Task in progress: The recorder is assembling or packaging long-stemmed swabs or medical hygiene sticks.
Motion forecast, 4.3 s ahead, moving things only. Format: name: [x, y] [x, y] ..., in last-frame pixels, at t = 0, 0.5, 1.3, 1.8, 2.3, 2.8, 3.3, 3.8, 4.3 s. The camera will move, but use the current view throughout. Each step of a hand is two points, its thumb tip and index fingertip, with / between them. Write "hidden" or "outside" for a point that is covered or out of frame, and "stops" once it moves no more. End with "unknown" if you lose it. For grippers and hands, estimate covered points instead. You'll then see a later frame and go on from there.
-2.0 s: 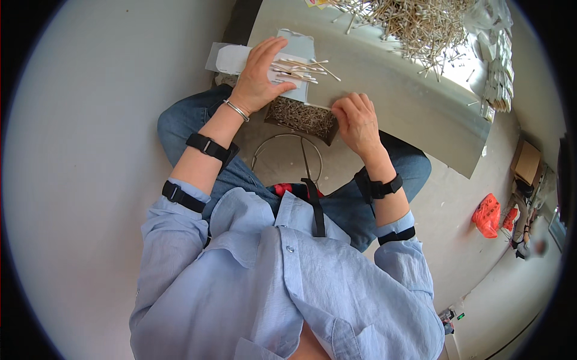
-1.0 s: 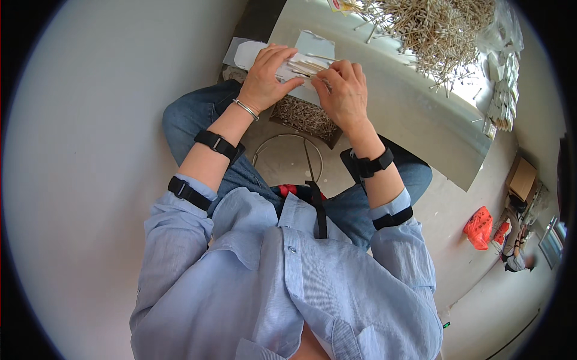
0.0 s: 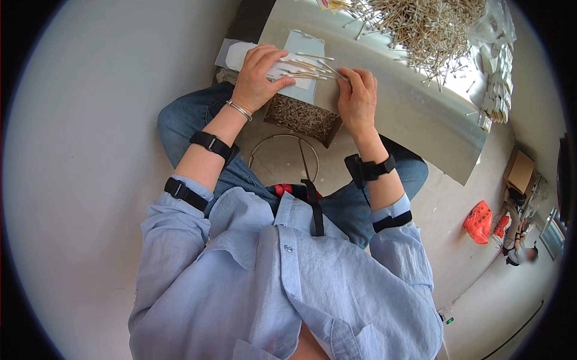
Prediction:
small handful of cotton swabs: hidden hidden [357, 16] [323, 46] [332, 52] [352, 53] [340, 51] [346, 44] [346, 44]
left hand: [293, 81]/[285, 52] [295, 84]/[286, 54] [302, 83]/[304, 65] [304, 84]/[304, 67] [306, 86]/[301, 54] [309, 83]/[288, 37] [306, 82]/[303, 62] [306, 80]/[297, 44] [306, 83]/[302, 42]
right hand: [340, 80]/[343, 75] [326, 66]/[325, 62] [351, 22]/[371, 18] [324, 56]/[327, 50] [340, 56]/[338, 48] [301, 50]/[298, 45] [347, 64]/[349, 58] [341, 70]/[343, 58] [330, 67]/[327, 56]

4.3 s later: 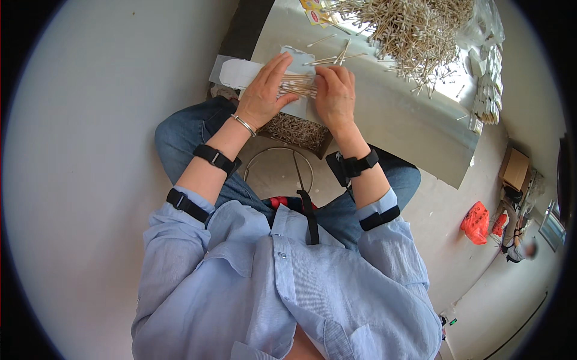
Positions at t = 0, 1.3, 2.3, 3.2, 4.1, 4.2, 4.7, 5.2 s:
bundle of cotton swabs: [298, 85] [297, 85] [298, 85] [304, 84] [292, 82] [287, 84] [284, 87] [283, 87]
small handful of cotton swabs: [335, 58] [335, 58] [345, 74] [370, 72] stops
left hand: [297, 97]/[292, 57] [297, 96]/[284, 57] [298, 96]/[294, 63] [299, 95]/[300, 66] [285, 90]/[288, 60] [273, 89]/[279, 59] [271, 87]/[276, 58] [267, 89]/[270, 65]
right hand: [320, 80]/[317, 70] [330, 97]/[332, 94] [310, 72]/[311, 70] [341, 113]/[345, 107] [301, 93]/[313, 64] [288, 105]/[306, 73] [283, 114]/[299, 77] [298, 99]/[299, 73]

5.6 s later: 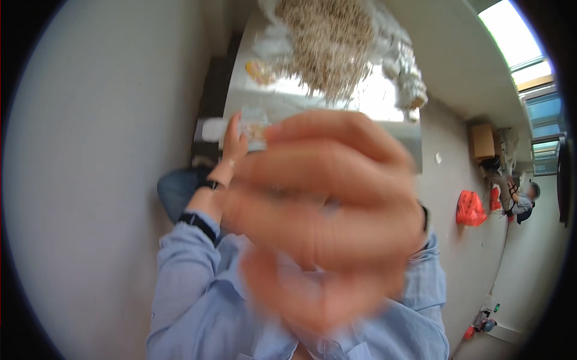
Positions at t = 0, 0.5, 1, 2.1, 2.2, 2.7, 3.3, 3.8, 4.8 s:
right hand: [240, 239]/[235, 240] [152, 292]/[140, 284] [302, 214]/[277, 203] [263, 231]/[258, 227] [263, 193]/[263, 189] [272, 148]/[274, 144] [272, 144]/[274, 142] [265, 150]/[267, 143] [261, 147]/[262, 133]

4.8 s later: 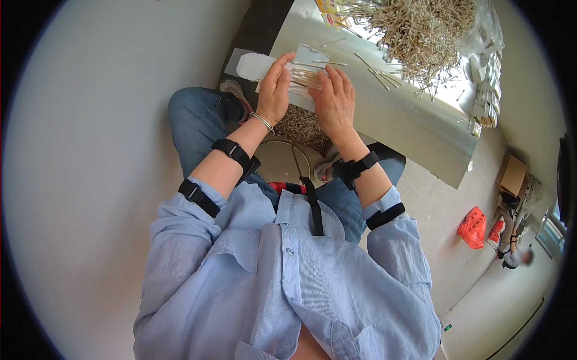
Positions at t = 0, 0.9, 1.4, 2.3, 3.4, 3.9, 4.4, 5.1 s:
right hand: [312, 92]/[319, 76] [286, 112]/[310, 75] [293, 101]/[317, 67] [300, 94]/[314, 69] [316, 69]/[317, 66] [295, 104]/[316, 73] [289, 110]/[308, 75] [331, 82]/[345, 62]

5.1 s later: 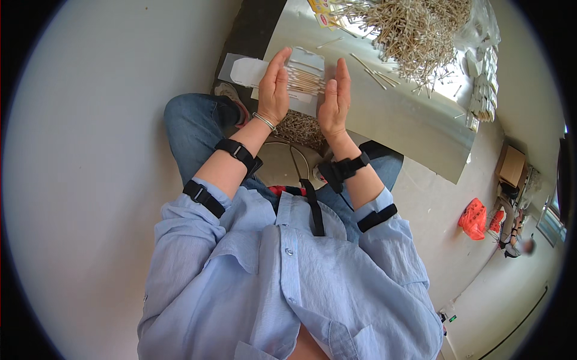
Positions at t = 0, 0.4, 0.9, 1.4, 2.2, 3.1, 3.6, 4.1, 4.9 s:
right hand: [327, 84]/[341, 63] [312, 78]/[326, 56] [314, 83]/[319, 61] [306, 87]/[317, 62] [307, 92]/[309, 88] [305, 78]/[306, 74] [316, 66]/[317, 64] [301, 81]/[303, 65] [309, 78]/[312, 60]

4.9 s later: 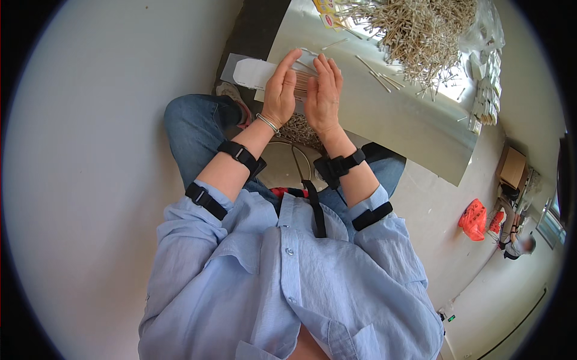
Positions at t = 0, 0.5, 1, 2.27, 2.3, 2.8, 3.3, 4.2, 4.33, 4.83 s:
left hand: [293, 69]/[299, 52] [292, 69]/[297, 52] [298, 72]/[304, 54] [290, 64]/[298, 50] [288, 62]/[297, 49] [294, 83]/[299, 64] [288, 113]/[300, 94] [293, 110]/[302, 88] [293, 109]/[301, 87] [296, 105]/[303, 81]
right hand: [312, 80]/[315, 61] [315, 83]/[311, 64] [291, 104]/[320, 73] [288, 108]/[312, 74] [287, 108]/[312, 73] [288, 105]/[312, 71] [292, 104]/[313, 70] unknown

